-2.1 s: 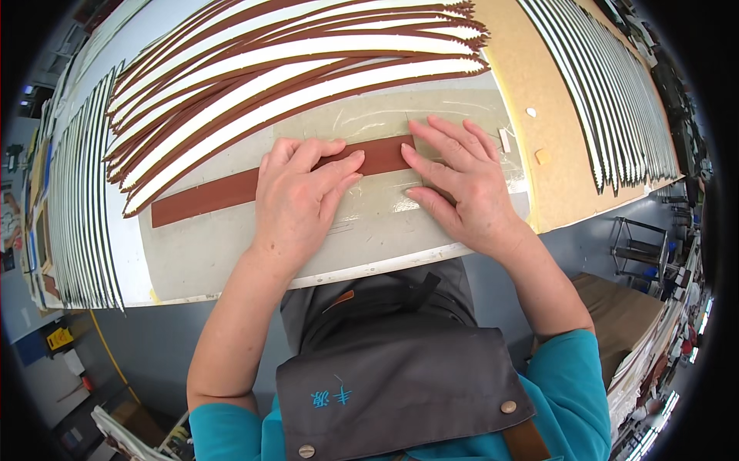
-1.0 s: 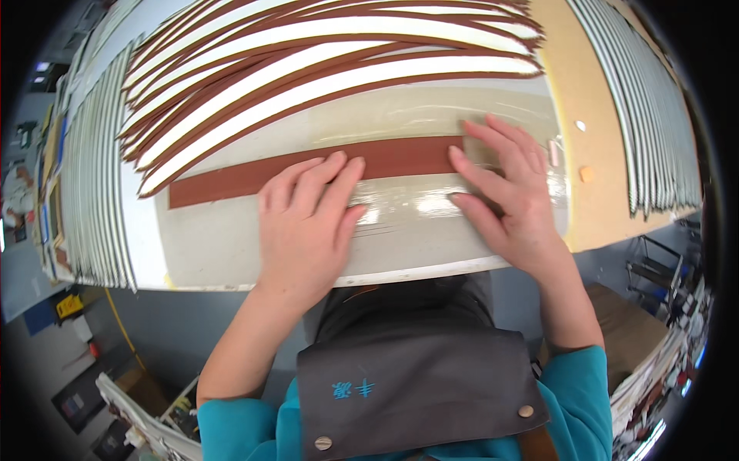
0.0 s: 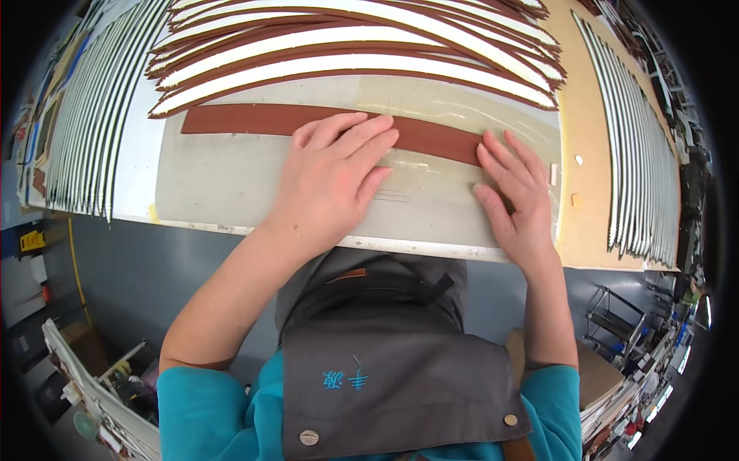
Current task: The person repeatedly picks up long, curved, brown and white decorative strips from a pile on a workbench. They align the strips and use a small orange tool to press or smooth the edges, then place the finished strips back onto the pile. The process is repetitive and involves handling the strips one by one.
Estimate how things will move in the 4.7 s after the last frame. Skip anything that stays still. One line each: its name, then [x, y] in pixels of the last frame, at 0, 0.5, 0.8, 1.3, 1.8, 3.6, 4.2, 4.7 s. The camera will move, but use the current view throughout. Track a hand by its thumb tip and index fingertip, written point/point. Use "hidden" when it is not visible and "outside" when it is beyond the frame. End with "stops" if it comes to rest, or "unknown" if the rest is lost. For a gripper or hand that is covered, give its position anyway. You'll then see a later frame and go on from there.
brown leather strip with squared ends: [319, 115] [340, 115] [334, 114] [319, 120] [315, 122] [310, 123] [324, 119] [342, 121]
small orange chalk-like tool: [576, 201] [573, 195] [578, 194] [417, 119] [415, 119] [439, 150] hidden hidden
left hand: [375, 171]/[391, 134] [365, 168]/[383, 131] [381, 173]/[394, 136] [391, 176]/[400, 137] [392, 176]/[400, 137] [386, 180]/[394, 136] [245, 136]/[241, 110] [243, 140]/[232, 108]
right hand: [485, 183]/[488, 146] [573, 203]/[581, 196] [577, 189]/[585, 189] [415, 103]/[423, 102] [415, 103]/[422, 104] [443, 128]/[450, 128] [504, 163]/[512, 131] [482, 135]/[487, 122]

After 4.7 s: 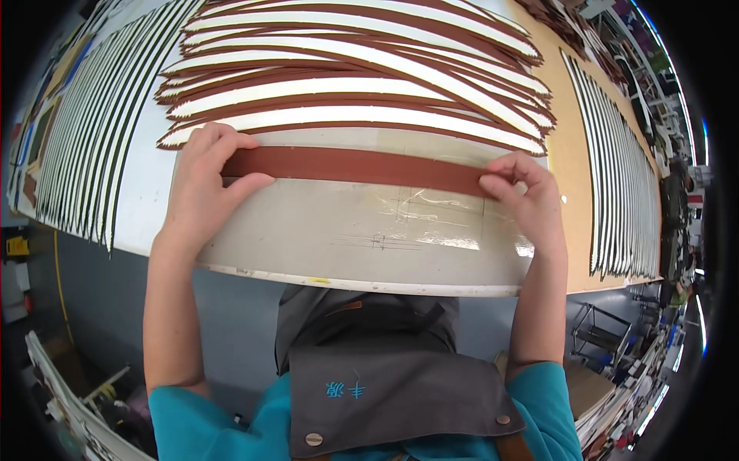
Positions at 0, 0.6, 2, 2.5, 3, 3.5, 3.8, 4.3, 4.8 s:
brown leather strip with squared ends: [352, 165] [378, 160] [399, 119] stops
brown strip with white lining: [352, 114] [352, 114] [359, 198] [378, 188] [367, 181] [347, 174] stops
left hand: [259, 178]/[251, 144] [336, 126]/[328, 103] [290, 181]/[287, 177] [298, 164]/[293, 158] [234, 143]/[223, 131] [448, 208]/[468, 199] [447, 209]/[467, 201] [443, 206]/[465, 198] [438, 206]/[466, 201]
right hand: [482, 184]/[487, 172] [505, 172]/[507, 161] [508, 255]/[517, 230] [504, 248]/[525, 217] [507, 242]/[525, 215] stops

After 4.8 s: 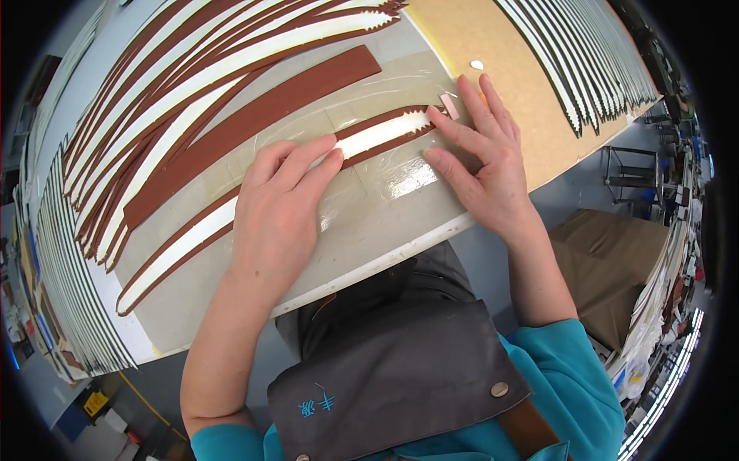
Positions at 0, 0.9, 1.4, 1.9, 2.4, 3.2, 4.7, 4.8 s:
brown strip with white lining: [231, 210] [237, 193] [227, 199] [218, 204] [217, 213] [203, 230] [181, 232] [187, 231]
left hand: [309, 185]/[335, 157] [329, 168]/[355, 141] [340, 150]/[339, 127] [314, 153]/[328, 139] [305, 159]/[322, 143] [289, 195]/[296, 180] [270, 191]/[267, 184] [275, 205]/[276, 194]
right hand: [433, 153]/[432, 113] [385, 125]/[385, 104] [362, 136]/[362, 137] [384, 169]/[357, 142] [367, 186]/[345, 142] [358, 194]/[331, 155] [351, 150]/[351, 145] [356, 164]/[352, 157]

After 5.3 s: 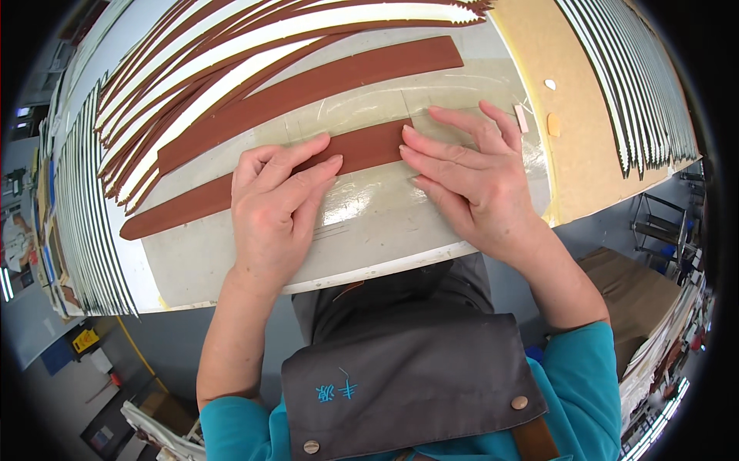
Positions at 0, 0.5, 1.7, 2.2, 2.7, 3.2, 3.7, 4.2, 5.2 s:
brown strip with white lining: [229, 191] [217, 196] [271, 158] [234, 180] [233, 180] [230, 183] stops
small orange chalk-like tool: [554, 124] [554, 124] [554, 124] [555, 122] [307, 132] [309, 129] [310, 124] [319, 165] [457, 107]
left hand: [327, 180]/[336, 162] [302, 198]/[311, 174] [298, 189]/[309, 164] [300, 189]/[312, 163] [313, 196]/[324, 164] [311, 196]/[320, 164] [314, 192]/[321, 163] [310, 189]/[318, 160] [308, 181]/[311, 155]
right hand: [426, 180]/[407, 154] [428, 176]/[411, 155] [564, 135]/[572, 112] [545, 124]/[553, 111] [326, 119]/[336, 106] [331, 119]/[338, 108] [331, 98]/[340, 85] [338, 149]/[344, 141] [465, 98]/[470, 84]

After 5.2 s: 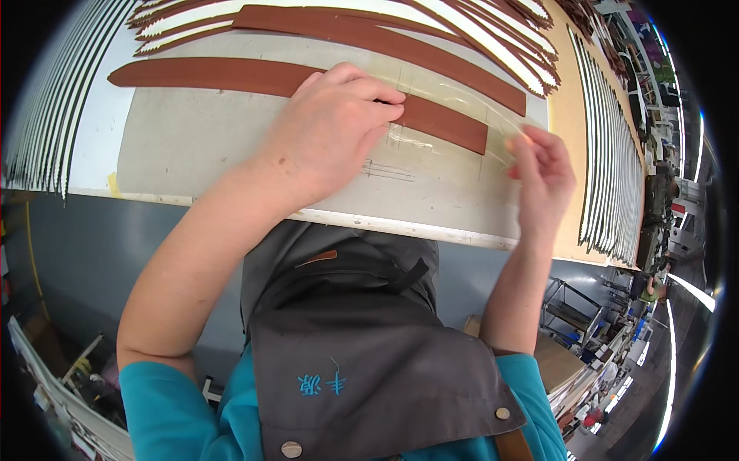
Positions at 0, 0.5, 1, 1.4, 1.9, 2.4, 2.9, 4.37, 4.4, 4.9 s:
brown strip with white lining: [294, 80] [323, 91] [572, 64] [358, 113] [384, 109] [412, 112] [397, 100] [335, 100] [335, 100] [319, 90]
small orange chalk-like tool: [517, 141] [535, 162] [549, 180] [558, 193] stops
left hand: [380, 125]/[396, 107] [428, 128]/[442, 96] unknown
right hand: [514, 139]/[519, 132] [540, 195]/[540, 184] [551, 142]/[563, 112] [475, 170]/[488, 137] [489, 199]/[509, 165] [488, 200]/[509, 167] [494, 198]/[512, 169] [490, 150]/[489, 144] [489, 149]/[488, 144] [487, 154]/[480, 143]

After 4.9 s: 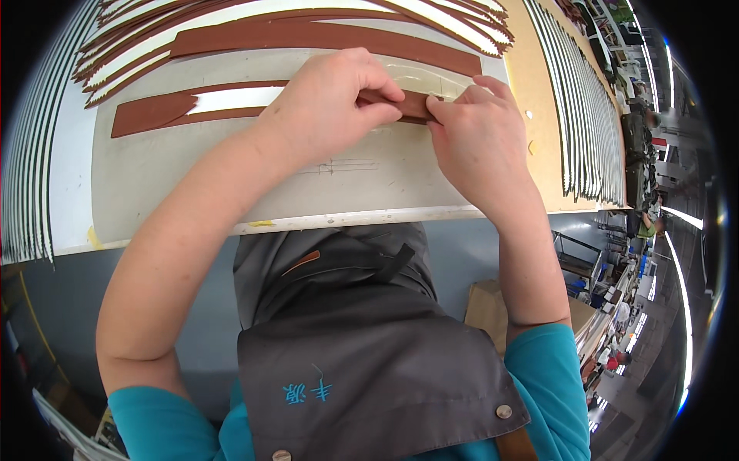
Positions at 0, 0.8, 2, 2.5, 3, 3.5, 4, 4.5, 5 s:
brown strip with white lining: [268, 98] [263, 103] [265, 95] [281, 97] [283, 94] [274, 97] [258, 101] [252, 105] [243, 104]
left hand: [388, 113]/[394, 96] [364, 122]/[381, 106] [350, 111]/[363, 108] [351, 115]/[378, 107] [349, 114]/[375, 106] [358, 109]/[380, 102] [343, 112]/[364, 100] [337, 141]/[366, 110] [357, 119]/[371, 89]
right hand: [449, 124]/[441, 114] [441, 153]/[430, 122] [432, 148]/[426, 129] [431, 147]/[423, 119] [419, 169]/[431, 126] [395, 159]/[397, 107] [393, 162]/[387, 107] [411, 162]/[405, 106] [429, 131]/[428, 96]

